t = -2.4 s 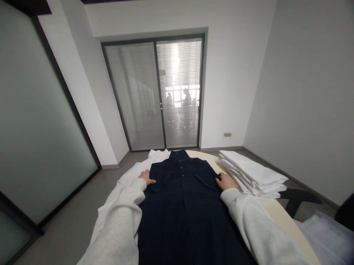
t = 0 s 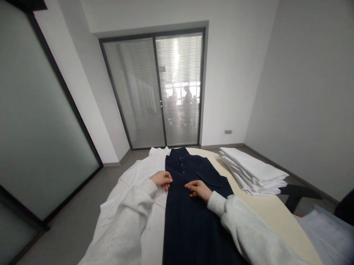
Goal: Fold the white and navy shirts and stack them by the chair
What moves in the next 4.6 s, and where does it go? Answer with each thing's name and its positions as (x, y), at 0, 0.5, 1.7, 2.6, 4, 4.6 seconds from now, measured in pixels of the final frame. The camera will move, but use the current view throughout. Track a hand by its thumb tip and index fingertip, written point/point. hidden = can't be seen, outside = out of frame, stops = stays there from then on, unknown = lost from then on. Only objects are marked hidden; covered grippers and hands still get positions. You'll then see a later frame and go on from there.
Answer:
left hand: (176, 182)/(172, 182) (173, 182)/(171, 178) (177, 169)/(179, 168) (183, 169)/(181, 163) unknown
right hand: (185, 188)/(184, 188) (193, 236)/(175, 237) unknown

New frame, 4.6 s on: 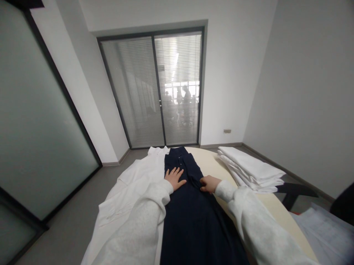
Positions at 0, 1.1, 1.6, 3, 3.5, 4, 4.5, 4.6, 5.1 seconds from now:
navy button-up shirt: (189, 204) (186, 206) (186, 208) (188, 206) (188, 209) (188, 206) (189, 209) (189, 211) (190, 213)
right hand: (201, 190)/(202, 189) (209, 239)/(212, 230) outside (188, 180)/(186, 172) (192, 179)/(194, 170) (196, 172)/(196, 169) (197, 174)/(197, 166) (195, 177)/(195, 167) (192, 182)/(190, 173)

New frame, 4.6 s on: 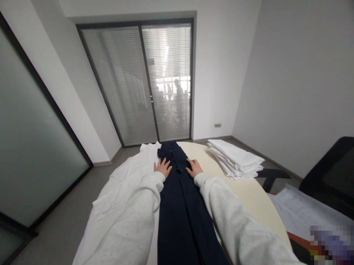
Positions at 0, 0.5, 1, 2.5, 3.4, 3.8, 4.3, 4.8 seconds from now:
navy button-up shirt: (181, 199) (182, 201) (183, 203) (186, 214) (183, 207) (180, 197) (179, 190) (179, 189)
left hand: (171, 167)/(170, 161) (181, 180)/(177, 170) (177, 184)/(174, 174) (187, 223)/(189, 223) (185, 187)/(186, 193) (172, 174)/(170, 166) (162, 160)/(163, 160) (163, 159)/(164, 159)
right hand: (187, 169)/(187, 160) (183, 173)/(182, 165) (178, 188)/(177, 173) (190, 191)/(180, 183) (190, 180)/(184, 174) (180, 181)/(176, 172) (186, 160)/(184, 157) (187, 163)/(183, 155)

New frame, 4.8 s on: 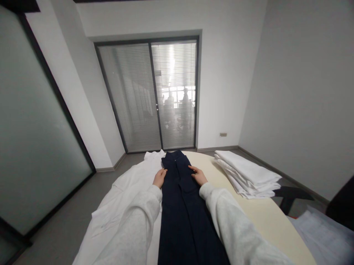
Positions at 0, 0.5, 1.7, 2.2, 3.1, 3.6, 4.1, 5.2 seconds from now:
navy button-up shirt: (184, 206) (184, 209) (188, 231) (189, 230) (189, 236) (188, 233) (187, 225) (191, 231)
left hand: (167, 171)/(168, 170) (166, 170)/(161, 168) (165, 211)/(171, 204) unknown
right hand: (193, 176)/(188, 167) (185, 171)/(188, 168) (203, 197)/(196, 184) (208, 213)/(205, 212) (198, 186)/(201, 193) (194, 183)/(196, 185) (198, 177)/(200, 166) (202, 199)/(198, 193)

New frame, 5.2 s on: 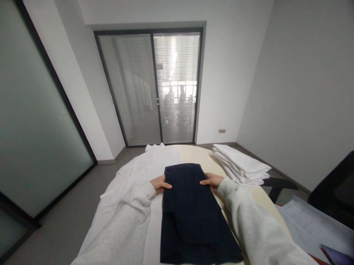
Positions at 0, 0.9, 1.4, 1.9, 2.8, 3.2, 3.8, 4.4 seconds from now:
navy button-up shirt: (190, 209) (190, 208) (184, 190) (184, 188) (184, 183) stops
left hand: (173, 190)/(178, 181) (171, 177)/(173, 175) (170, 172)/(166, 162) (168, 172)/(166, 166) (170, 189)/(173, 178) (167, 175)/(172, 170) (173, 178)/(172, 164) (173, 178)/(173, 175)
right hand: (201, 184)/(197, 180) (197, 172)/(199, 174) (195, 169)/(195, 160) (195, 170)/(194, 167) (199, 188)/(197, 175) (204, 177)/(198, 174) (196, 177)/(197, 167) (202, 178)/(200, 173)

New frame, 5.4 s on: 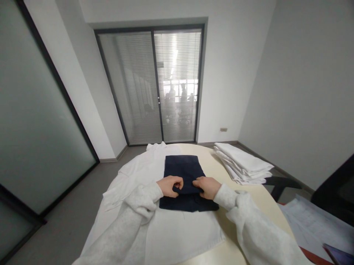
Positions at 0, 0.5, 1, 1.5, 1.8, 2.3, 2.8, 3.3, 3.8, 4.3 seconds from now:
left hand: (176, 195)/(180, 190) (180, 207)/(180, 199) (179, 201)/(182, 190) (182, 204)/(181, 192) (179, 196)/(181, 190) (178, 197)/(178, 192) (188, 196)/(182, 198) (174, 214)/(175, 197) (177, 178)/(176, 168) (170, 173)/(163, 169)
right hand: (202, 194)/(196, 190) (199, 204)/(199, 198) (197, 199)/(195, 191) (195, 201)/(196, 191) (197, 197)/(196, 191) (190, 203)/(193, 198) (186, 184)/(185, 182) (183, 208)/(178, 183) (188, 182)/(187, 171) (195, 173)/(203, 168)

